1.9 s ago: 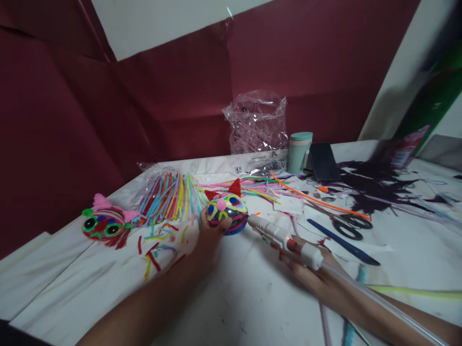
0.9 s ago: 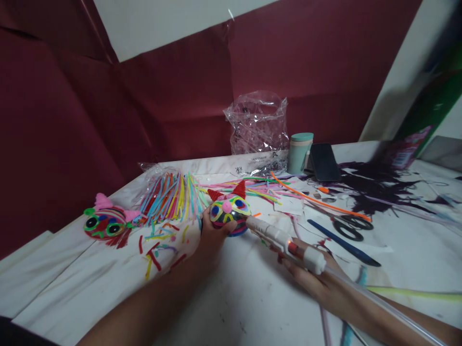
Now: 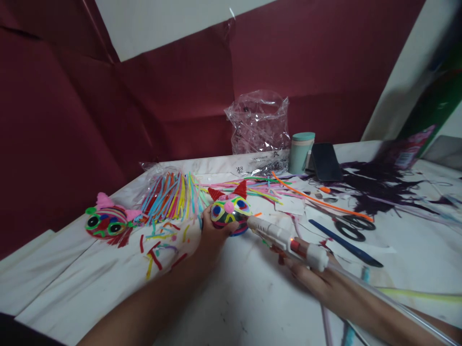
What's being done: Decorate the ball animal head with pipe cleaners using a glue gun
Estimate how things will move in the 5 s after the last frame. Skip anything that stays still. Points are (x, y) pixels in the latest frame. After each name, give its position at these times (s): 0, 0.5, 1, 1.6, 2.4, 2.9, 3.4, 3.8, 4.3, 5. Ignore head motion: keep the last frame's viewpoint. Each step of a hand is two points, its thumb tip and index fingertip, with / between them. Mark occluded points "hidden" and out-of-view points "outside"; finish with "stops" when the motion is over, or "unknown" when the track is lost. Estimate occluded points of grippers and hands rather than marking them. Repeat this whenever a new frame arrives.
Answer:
white hot glue gun: (291, 243) (288, 242) (288, 242) (291, 241) (311, 202) (317, 227) (316, 230) stops
right hand: (290, 259)/(286, 265) (292, 260)/(286, 264) (290, 258)/(289, 265) (292, 257)/(284, 261) (309, 223)/(300, 220) (343, 239)/(326, 229) (292, 227)/(288, 231) (250, 225)/(249, 232) (254, 225)/(254, 231) (287, 217)/(281, 219)

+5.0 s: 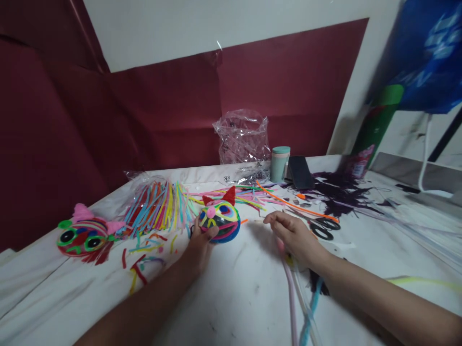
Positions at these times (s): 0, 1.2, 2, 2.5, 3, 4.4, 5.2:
ball animal head with red ears: (219, 220) hidden (231, 232) (231, 226) (234, 228) (242, 234) (243, 235)
right hand: (270, 222)/(266, 224) (265, 240)/(247, 229) (268, 239)/(248, 229) (251, 251)/(245, 228) (253, 241)/(251, 232) (253, 251)/(252, 224) (251, 250)/(251, 223)

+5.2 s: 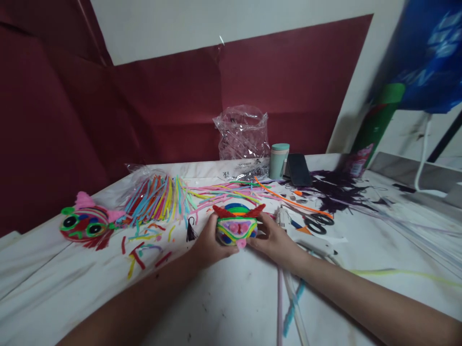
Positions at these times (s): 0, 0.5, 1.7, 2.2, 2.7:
ball animal head with red ears: (237, 225) (234, 227) (240, 221) (237, 221) (228, 221)
right hand: (243, 239)/(245, 214) (243, 243)/(242, 220) (250, 221)/(248, 214) (253, 218)/(249, 215) (246, 235)/(241, 215)

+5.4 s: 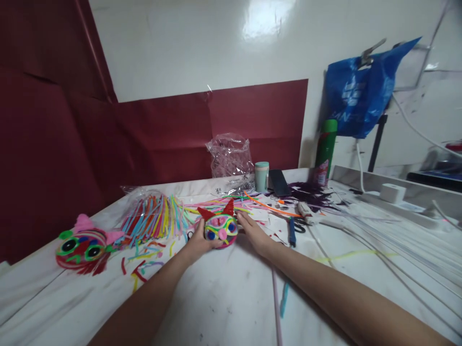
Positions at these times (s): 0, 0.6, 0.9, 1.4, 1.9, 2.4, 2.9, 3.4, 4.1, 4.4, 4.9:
right hand: (235, 215)/(231, 211) (226, 237)/(228, 217) (226, 238)/(227, 218) (227, 238)/(226, 216) (231, 240)/(227, 214) (230, 240)/(227, 218) (229, 237)/(229, 218) (228, 240)/(227, 219) (229, 237)/(227, 217) (230, 235)/(228, 217) (233, 229)/(230, 216)

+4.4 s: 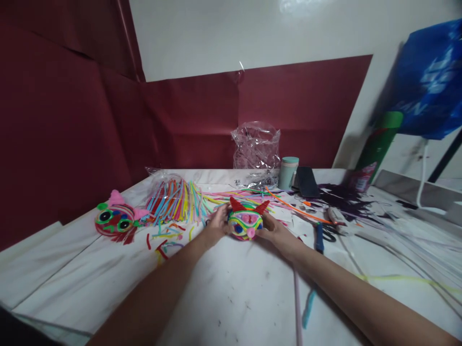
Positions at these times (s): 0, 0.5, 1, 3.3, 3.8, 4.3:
short yellow pipe cleaner piece: hidden hidden hidden (168, 237) (168, 230) (194, 226)
left hand: (234, 226)/(231, 203) (243, 233)/(234, 208) (232, 216)/(235, 208) (152, 235)/(154, 239) (157, 233)/(161, 233) (186, 229)/(189, 233)

